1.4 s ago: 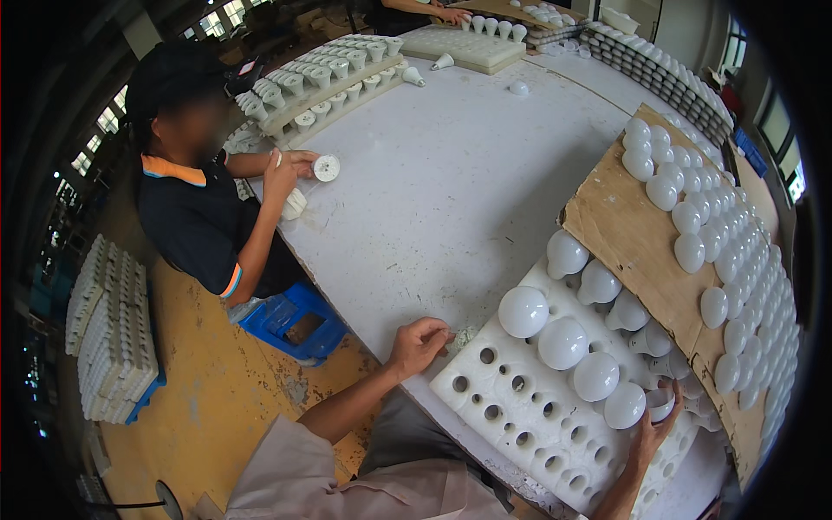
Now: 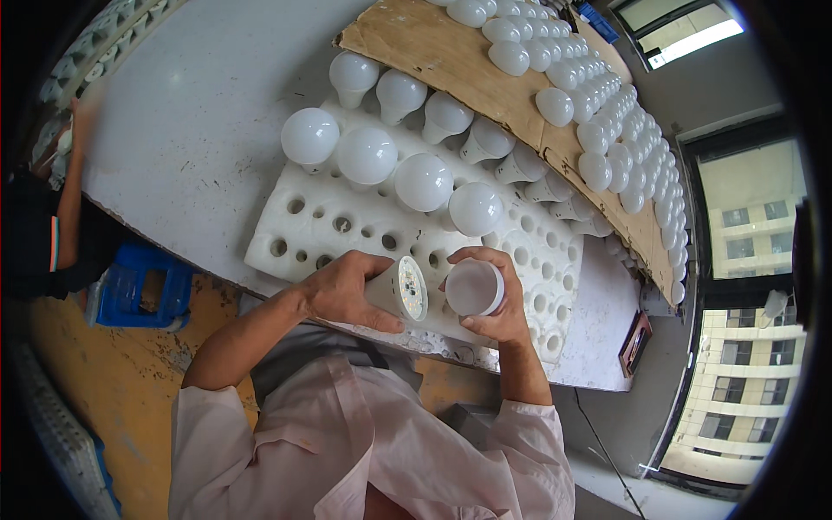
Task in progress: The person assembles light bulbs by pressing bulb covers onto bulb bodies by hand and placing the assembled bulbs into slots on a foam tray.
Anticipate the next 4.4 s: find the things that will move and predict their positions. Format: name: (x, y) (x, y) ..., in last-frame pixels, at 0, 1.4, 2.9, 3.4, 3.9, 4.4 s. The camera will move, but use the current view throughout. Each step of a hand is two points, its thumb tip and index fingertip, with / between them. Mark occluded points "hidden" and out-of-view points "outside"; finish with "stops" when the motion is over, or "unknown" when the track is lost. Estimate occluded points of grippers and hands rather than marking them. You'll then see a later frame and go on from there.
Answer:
white dome bulb cover: (473, 287) (422, 322) (522, 233) stops
white LED bulb body: (395, 289) (392, 312) hidden hidden hidden hidden
white dome bulb cover: (594, 170) (594, 170) (599, 174) (616, 217) (574, 241) (566, 238)
left hand: (395, 334)/(403, 291) (418, 331)/(400, 303) (398, 295)/(397, 284) (391, 292)/(395, 285) (322, 278)/(331, 260) (198, 177)/(187, 157)
right hand: (462, 325)/(473, 252) (401, 323)/(401, 294) (574, 189)/(603, 174) (633, 227)/(624, 208) (587, 239)/(588, 222) (568, 231)/(581, 224)

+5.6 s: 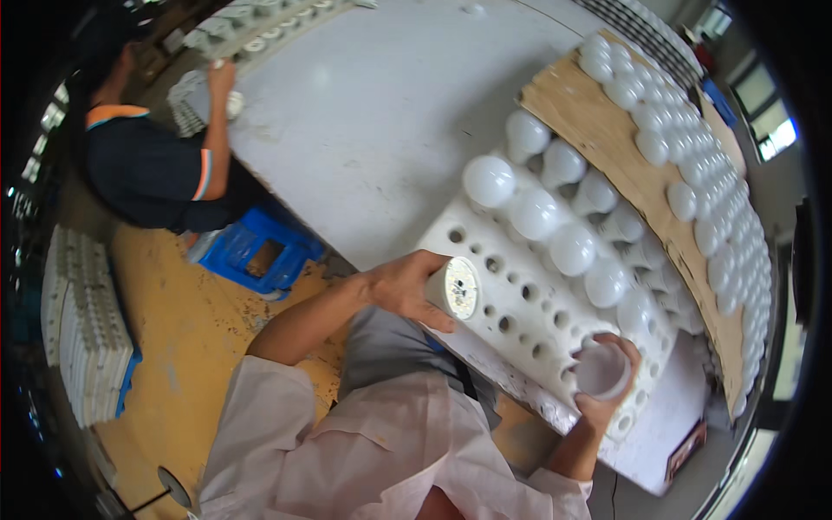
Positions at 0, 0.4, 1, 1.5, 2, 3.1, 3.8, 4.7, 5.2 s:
white dome bulb cover: (602, 369) (545, 355) (527, 352) (515, 367) (541, 356) (665, 334) stops
white LED bulb body: (452, 287) (572, 349) (557, 333) (530, 331) (595, 328) hidden hidden hidden hidden
white dome bulb cover: hidden (732, 311) (732, 311) (732, 311) (732, 311) (732, 308) (695, 354) (706, 352) (694, 385)
left hand: (449, 332)/(471, 291) (486, 371)/(508, 335) (489, 374)/(495, 339) (485, 390)/(485, 350) (492, 377)/(508, 340) (489, 319)/(497, 304) (488, 317)/(496, 305) (482, 344)/(512, 319) (498, 337)/(523, 311)
right hand: (573, 396)/(619, 335) (506, 378)/(542, 324) (493, 373)/(525, 316) (488, 371)/(502, 347) (505, 368)/(544, 337) (718, 308)/(738, 296) (668, 355)/(706, 345) (698, 342)/(721, 352) (691, 379)/(716, 381)

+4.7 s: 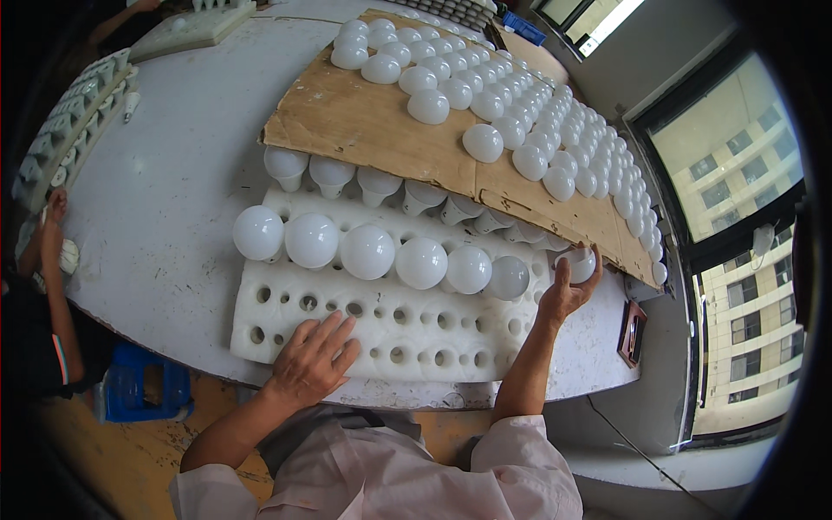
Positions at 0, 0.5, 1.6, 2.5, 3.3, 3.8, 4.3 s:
white dome bulb cover: (575, 265) (575, 307) (386, 339) (387, 328) (390, 328) (387, 328) (383, 324)
left hand: (345, 377)/(353, 344) (353, 365)/(357, 333) (260, 331)/(249, 307) (257, 329)/(249, 307) (255, 329)/(248, 307) (258, 330)/(250, 307) (176, 298)/(157, 273)
right hand: (562, 258)/(595, 250) (572, 297)/(603, 281) (390, 353)/(382, 314) (388, 348)/(384, 295) (390, 352)/(387, 295) stops

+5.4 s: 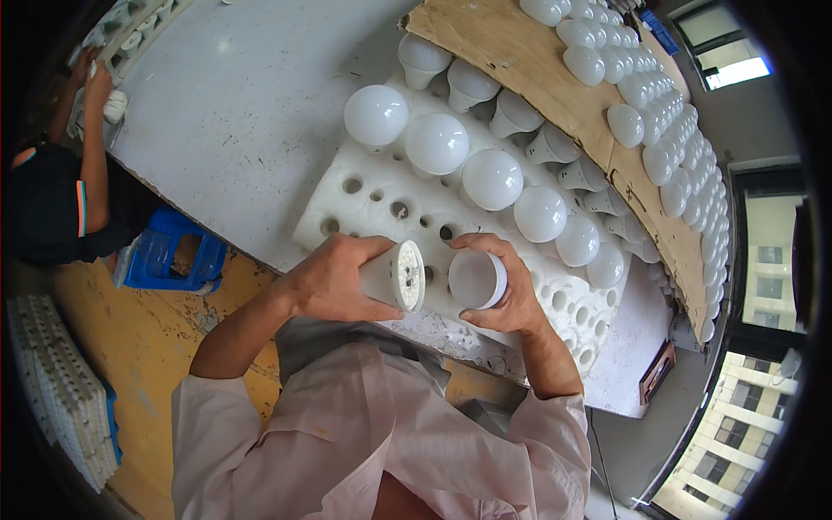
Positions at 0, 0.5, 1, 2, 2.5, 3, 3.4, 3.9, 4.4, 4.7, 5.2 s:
white dome bulb cover: (477, 279) (468, 288) (465, 292) (484, 309) (528, 276) (641, 290) (630, 290) stops
white LED bulb body: (393, 276) (458, 293) (502, 315) (555, 362) (624, 338) (672, 305) hidden hidden hidden hidden hidden
white dome bulb cover: (673, 199) (673, 199) (673, 199) (673, 199) (673, 199) (673, 199) (673, 199) (698, 247) (481, 288) (487, 268) (490, 262)
left hand: (391, 311)/(397, 260) (415, 315)/(416, 274) (430, 324)/(422, 275) (468, 318)/(449, 292) (467, 242)/(481, 266) (436, 267)/(445, 260) (428, 265)/(437, 260) (429, 263)/(438, 256) (427, 261)/(434, 247) (417, 243)/(420, 228) (406, 237)/(412, 229)
right hand: (458, 321)/(465, 245) (450, 326)/(451, 249) (441, 324)/(444, 253) (460, 314)/(468, 284) (489, 306)/(550, 241) (610, 289)/(653, 276) (666, 223)/(686, 214) (704, 263)/(699, 224) (468, 329)/(474, 251) (468, 304)/(480, 237) (469, 296)/(492, 228)

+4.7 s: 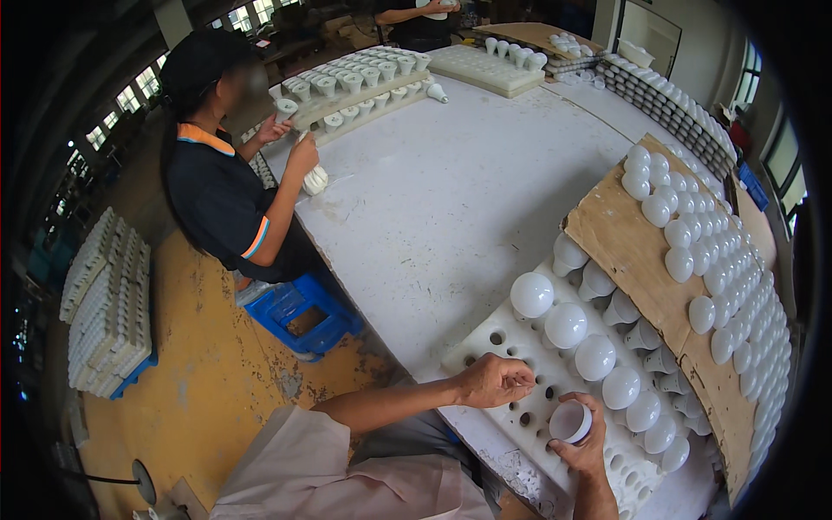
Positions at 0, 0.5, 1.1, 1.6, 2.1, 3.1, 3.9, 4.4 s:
white dome bulb cover: (569, 422) (573, 419) (571, 420) (572, 420) (572, 421) (572, 417) (571, 428) (554, 430)
white LED bulb body: (285, 109) (285, 109) (285, 109) (285, 109) (285, 109) (285, 109) (516, 361) (589, 428)
right hand: (546, 447)/(571, 400) (548, 442)/(582, 394) (547, 442)/(576, 396) (548, 442)/(576, 396) (548, 443)/(577, 397) (545, 440)/(577, 396) (540, 456)/(570, 402) (528, 455)/(553, 405)

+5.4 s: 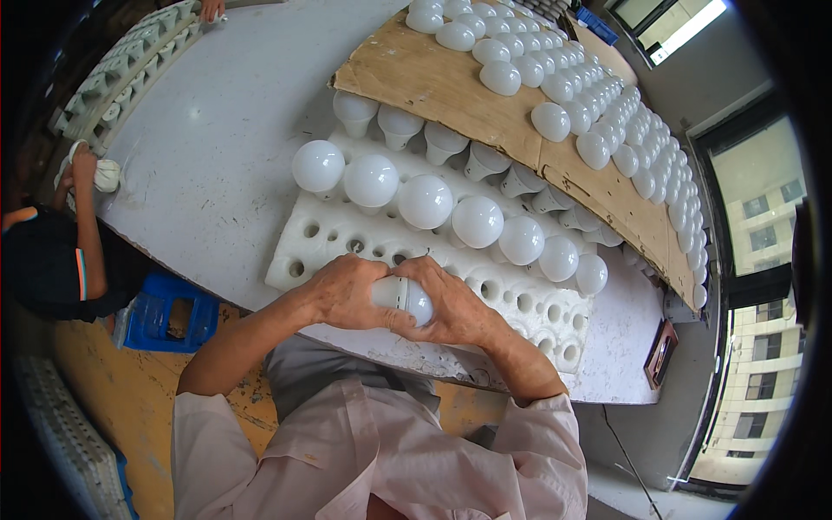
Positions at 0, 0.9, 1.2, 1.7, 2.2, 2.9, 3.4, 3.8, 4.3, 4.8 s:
white dome bulb cover: (419, 302) (431, 299) (432, 300) (436, 321) (436, 271) (621, 281) (607, 286) stops
white LED bulb body: (389, 294) (409, 292) (409, 292) (418, 310) (416, 298) (633, 289) hidden hidden hidden hidden
white dome bulb cover: hidden hidden hidden hidden (644, 183) (644, 183) (644, 183) (623, 166) (596, 164) (628, 204)
left hand: (402, 333)/(383, 289) (415, 320)/(398, 287) (415, 324)/(397, 290) (422, 339)/(400, 302) (419, 253)/(424, 289) (382, 276)/(393, 277) stops
right hand: (400, 329)/(397, 277) (407, 316)/(411, 275) (411, 316)/(412, 277) (416, 325)/(416, 302) (409, 310)/(437, 239) (609, 283)/(639, 272) (627, 210)/(640, 197) (618, 159)/(630, 155) (580, 164)/(597, 144) (638, 208)/(632, 173)

